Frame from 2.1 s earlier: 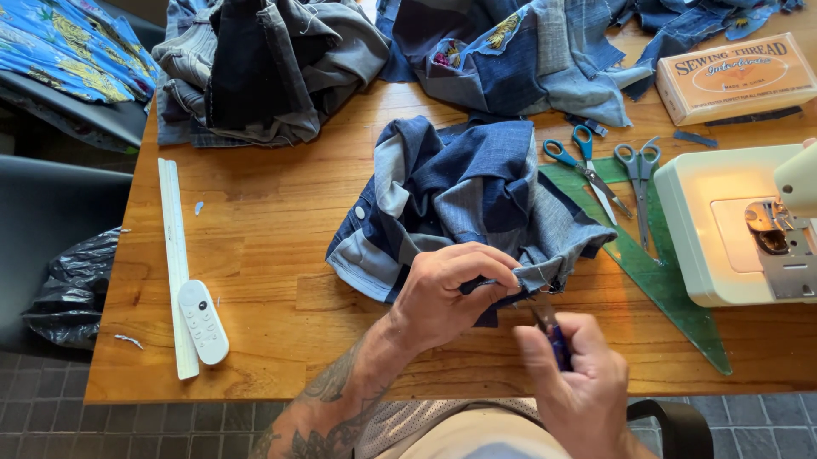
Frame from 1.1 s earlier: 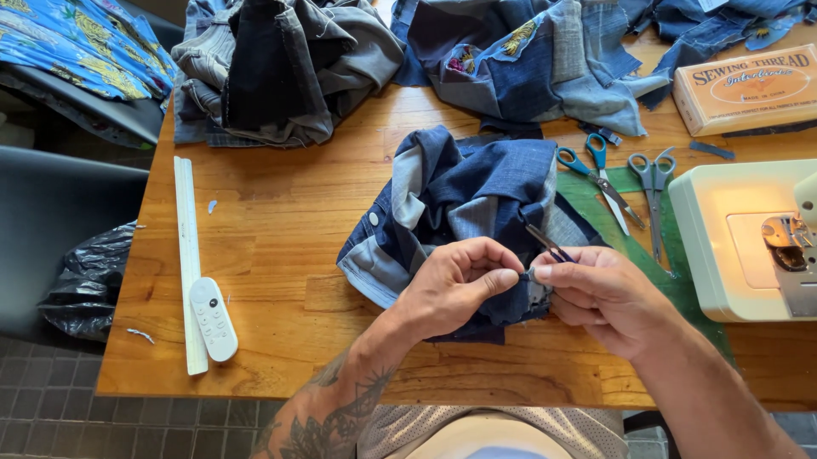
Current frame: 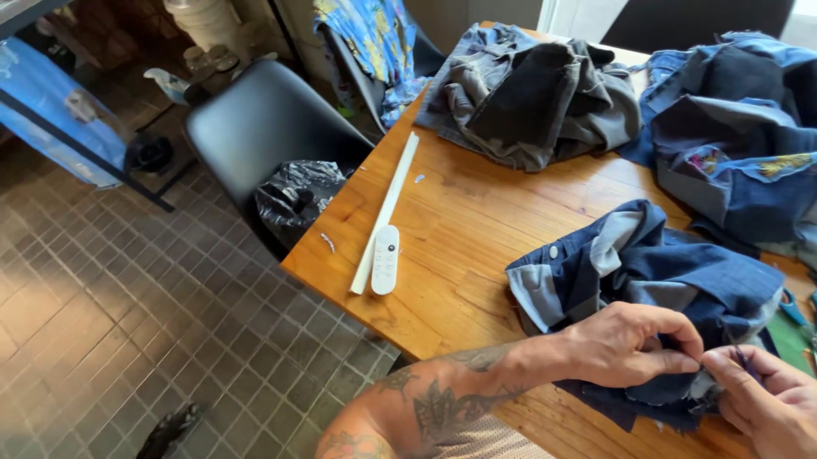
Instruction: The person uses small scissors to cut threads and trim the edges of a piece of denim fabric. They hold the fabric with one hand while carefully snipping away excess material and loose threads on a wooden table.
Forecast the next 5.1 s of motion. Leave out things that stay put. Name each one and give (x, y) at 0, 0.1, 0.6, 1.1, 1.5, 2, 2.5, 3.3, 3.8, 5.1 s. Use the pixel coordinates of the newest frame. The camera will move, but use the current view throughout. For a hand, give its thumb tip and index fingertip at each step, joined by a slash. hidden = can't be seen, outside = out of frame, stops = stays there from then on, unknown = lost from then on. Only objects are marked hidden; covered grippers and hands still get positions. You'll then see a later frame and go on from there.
blue-handled thread snips: (746, 363) (744, 364) (690, 356) (657, 389) (654, 378) (685, 339) (675, 341) (700, 347) (701, 379) (708, 396)
left hand: (693, 367)/(698, 360) (688, 362)/(694, 356) (621, 340)/(626, 340) (602, 353)/(600, 353) (603, 346)/(603, 343) (606, 331)/(609, 322) (603, 323)/(595, 311) (635, 340)/(630, 338) (626, 340)/(621, 342) (643, 355)/(636, 360)
right hand: (711, 355)/(704, 366) (710, 355)/(703, 365) (640, 350)/(636, 350) (607, 378)/(614, 372) (629, 375)/(630, 351) (650, 332)/(648, 347) (645, 339)/(640, 349) (666, 349)/(658, 333) (691, 396)/(682, 361) (675, 397)/(685, 380)

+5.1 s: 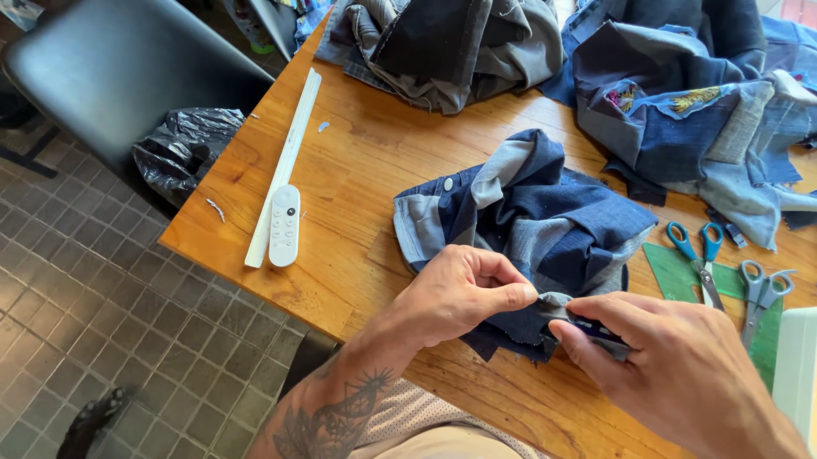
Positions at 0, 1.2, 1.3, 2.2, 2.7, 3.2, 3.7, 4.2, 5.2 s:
patchwork denim garment: (526, 229) (568, 261) (564, 257) (568, 269) (562, 273) stops
blue-handled thread snips: (591, 328) (720, 287) (683, 276) (666, 388) (657, 395) (595, 422) (589, 414) (586, 402) (587, 403)
left hand: (534, 295)/(529, 300) (583, 336)/(579, 342) (595, 353)/(590, 360) (600, 357)/(592, 369) (583, 347)/(577, 365) (586, 353)/(577, 368) (589, 359)/(587, 374) (588, 359)/(586, 378) (585, 360)/(581, 377)
right hand: (562, 333)/(572, 315) (678, 282)/(668, 301) (640, 269)/(628, 279) (618, 372)/(611, 367) (614, 381)/(610, 376) (603, 430)/(566, 438) (593, 409)/(582, 447) (591, 410)/(579, 449) (593, 405)/(576, 442)

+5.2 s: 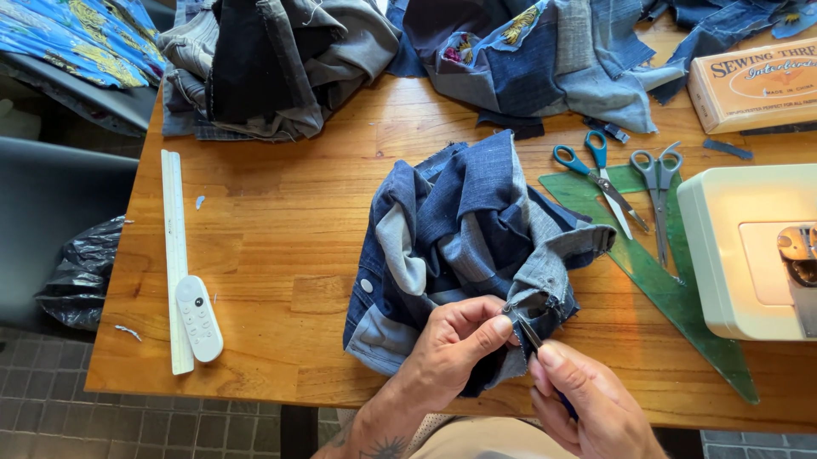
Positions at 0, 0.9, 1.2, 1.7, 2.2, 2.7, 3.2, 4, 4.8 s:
blue-handled thread snips: (541, 353) (541, 345) (538, 345) (535, 343) (542, 346) (578, 313) (577, 317) (579, 340) (535, 351)
left hand: (510, 323)/(515, 339) (505, 317)/(510, 334) (510, 319)/(518, 334) (512, 324)/(520, 334) (508, 320)/(514, 335) (494, 323)/(497, 343) (534, 346)/(505, 327) (508, 327)/(503, 323) (511, 329)/(504, 322)
right hand: (546, 354)/(546, 395) (553, 351)/(546, 389) (548, 352)/(539, 392) (541, 356)/(536, 395) (544, 360)/(559, 390) (540, 324)/(539, 328) (537, 325)/(536, 332) (572, 353)/(571, 384) (543, 360)/(542, 410)

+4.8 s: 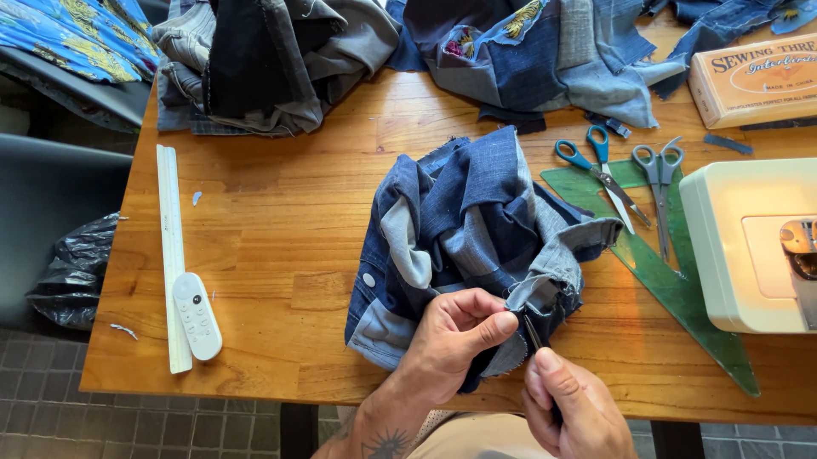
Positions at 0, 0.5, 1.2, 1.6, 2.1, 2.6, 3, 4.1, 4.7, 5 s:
patchwork denim garment: (465, 247) (464, 250) (467, 248) (468, 248) (467, 248) (458, 254) (451, 251) (462, 242) (420, 265) (476, 319)
blue-handled thread snips: (537, 346) (540, 364) (546, 363) (544, 366) (560, 348) (624, 327) (642, 252) (651, 279) (701, 307) (671, 305)
left hand: (514, 323)/(507, 317) (510, 320)/(508, 315) (514, 321)/(510, 303) (511, 317)/(505, 305) (545, 393)/(516, 338) (495, 313)/(506, 316) (498, 334)/(490, 315) (579, 295)/(496, 328) (405, 277)/(371, 270) (500, 235)/(491, 227)
right hand: (546, 355)/(545, 405) (549, 364)/(542, 420) (554, 360)/(548, 414) (551, 355)/(547, 412) (569, 335)/(565, 388) (536, 325)/(602, 332) (552, 272)/(619, 295) (574, 308)/(619, 305) (610, 356)/(658, 347) (597, 346)/(639, 341)

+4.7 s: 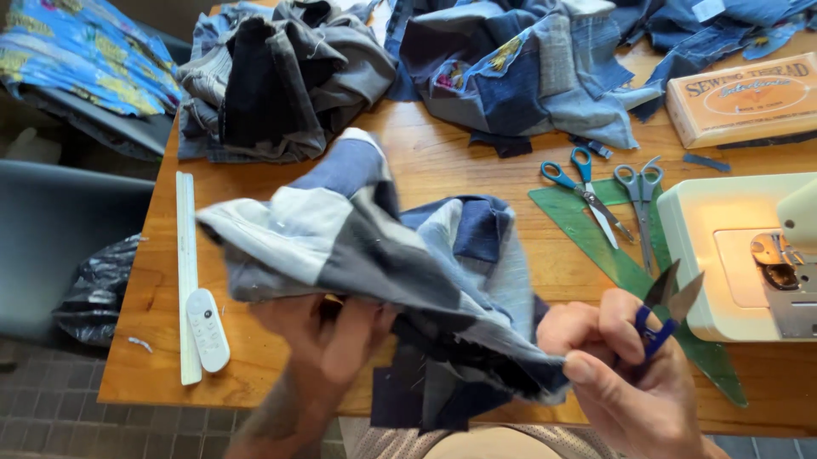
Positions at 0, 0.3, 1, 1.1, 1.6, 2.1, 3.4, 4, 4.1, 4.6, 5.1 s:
patchwork denim garment: (408, 280) (458, 329) (426, 289) (431, 285) (430, 293) (434, 293) (443, 285) stops
blue-handled thread snips: (661, 316) (640, 316) (612, 348) (618, 349) (604, 332) (643, 331) (559, 374) (554, 370) stops
left hand: (396, 292)/(365, 286) (471, 252)/(464, 245) (508, 313)/(487, 324) (483, 310)/(477, 315) (469, 338)/(481, 347) (520, 354)/(514, 354) (534, 354)/(525, 352) stops
right hand: (581, 363)/(627, 355) (575, 355)/(614, 351) (538, 348)/(585, 359) (546, 343)/(589, 360) (535, 350)/(579, 356) (557, 332)/(613, 349) (576, 375)/(569, 435) (568, 374)/(565, 434) stops

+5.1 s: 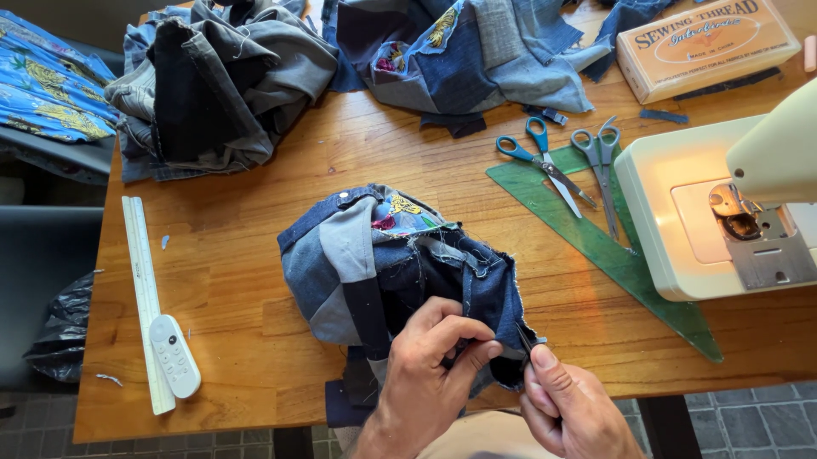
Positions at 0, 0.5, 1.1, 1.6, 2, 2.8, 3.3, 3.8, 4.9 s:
blue-handled thread snips: (529, 347) (595, 349) (589, 330) (553, 367) (550, 356) (543, 356) (538, 341) (557, 310) (570, 304)
left hand: (499, 343)/(488, 340) (499, 340)/(493, 338) (498, 337)/(490, 334) (501, 343)/(496, 335) (501, 344)/(498, 337) (499, 342)/(497, 336) (500, 345)/(499, 340) (496, 346)/(496, 342) (485, 303)/(454, 339)
right hand: (540, 348)/(545, 410) (537, 350)/(554, 362) (577, 342)/(584, 365) (555, 351)/(561, 404) (557, 343)/(564, 394) (557, 353)/(557, 402) (551, 340)/(554, 390) (521, 319)/(521, 326) (537, 310)/(535, 313)

